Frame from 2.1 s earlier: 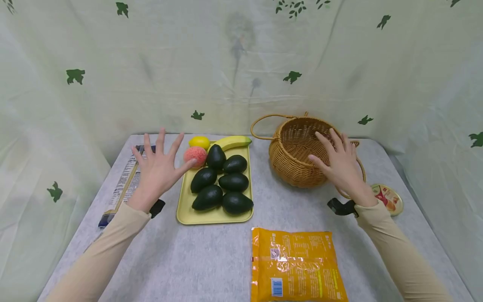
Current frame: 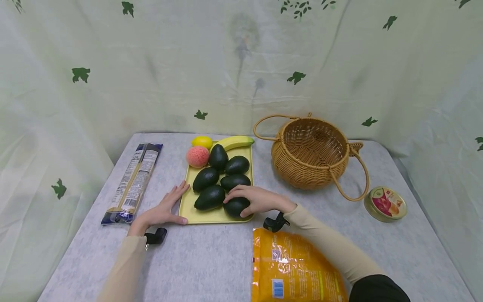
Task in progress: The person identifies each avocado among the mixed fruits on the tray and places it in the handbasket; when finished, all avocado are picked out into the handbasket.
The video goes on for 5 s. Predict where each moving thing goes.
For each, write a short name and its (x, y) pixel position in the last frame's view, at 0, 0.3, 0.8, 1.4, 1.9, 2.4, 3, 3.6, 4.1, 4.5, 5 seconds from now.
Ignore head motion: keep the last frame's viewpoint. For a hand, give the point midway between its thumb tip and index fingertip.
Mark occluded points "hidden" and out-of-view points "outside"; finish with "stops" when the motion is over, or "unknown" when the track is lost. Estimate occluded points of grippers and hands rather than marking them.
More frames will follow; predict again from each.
dark green avocado: (237, 206) (241, 203) (259, 172) (302, 138) (307, 145) (300, 149) (300, 160) stops
dark green avocado: (235, 181) (235, 181) (235, 181) (235, 181) (235, 181) (235, 181) (235, 181) (235, 181) (235, 181) (235, 185) (239, 193)
right hand: (226, 209) (230, 202) (252, 165) (297, 130) (301, 136) (292, 141) (293, 140) (268, 142) (232, 174) (226, 185) (225, 194)

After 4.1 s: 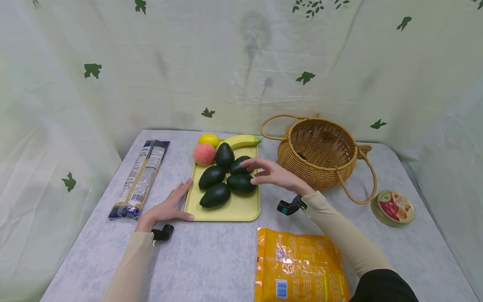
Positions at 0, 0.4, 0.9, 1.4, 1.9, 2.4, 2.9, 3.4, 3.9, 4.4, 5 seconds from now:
dark green avocado: (241, 183) (242, 184) (245, 192) (253, 184) (283, 155) (325, 141) (322, 143) (309, 143) (300, 146) (300, 154) (300, 154)
right hand: (239, 173) (232, 184) (231, 193) (239, 178) (275, 148) (317, 132) (315, 133) (299, 134) (294, 135) (299, 132) (264, 149)

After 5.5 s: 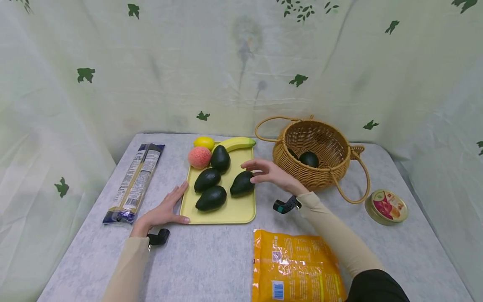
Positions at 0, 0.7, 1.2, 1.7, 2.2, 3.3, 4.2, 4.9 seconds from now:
dark green avocado: (242, 184) (243, 184) (245, 178) (264, 153) (301, 138) (297, 140) (315, 153) (315, 153)
right hand: (239, 173) (232, 185) (234, 176) (257, 149) (294, 133) (299, 133) (285, 133) (233, 168)

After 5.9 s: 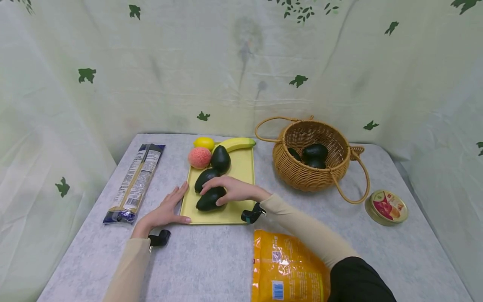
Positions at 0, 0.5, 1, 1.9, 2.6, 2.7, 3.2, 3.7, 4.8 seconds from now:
dark green avocado: (211, 199) (214, 202) (229, 188) (292, 142) (308, 136) (307, 137) (294, 150) stops
right hand: (203, 199) (207, 203) (222, 187) (288, 137) (301, 131) (299, 133) (298, 135) (291, 129) (217, 163)

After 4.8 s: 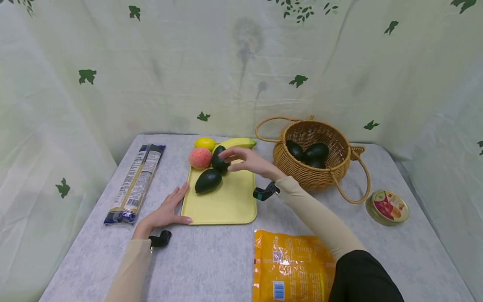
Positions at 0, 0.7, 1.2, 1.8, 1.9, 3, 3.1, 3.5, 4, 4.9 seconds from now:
dark green avocado: (208, 180) (208, 180) (207, 186) (215, 174) (222, 168) (313, 135) (318, 136) (329, 142) (332, 153) hidden
right hand: (217, 163) (200, 177) (199, 187) (208, 172) (216, 165) (306, 129) (312, 130) (318, 136) (321, 143) (287, 132)

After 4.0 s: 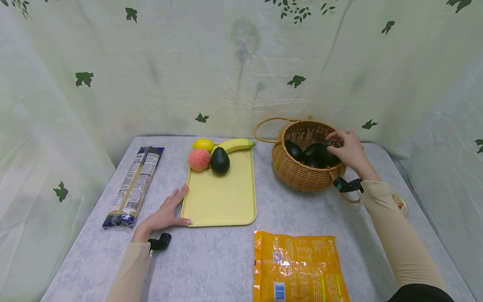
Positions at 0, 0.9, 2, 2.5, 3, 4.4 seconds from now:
dark green avocado: (220, 161) (220, 161) (220, 161) (219, 162) (221, 163) (304, 134)
right hand: (319, 142) (286, 133) (217, 155) (207, 160) (208, 161) (296, 125)

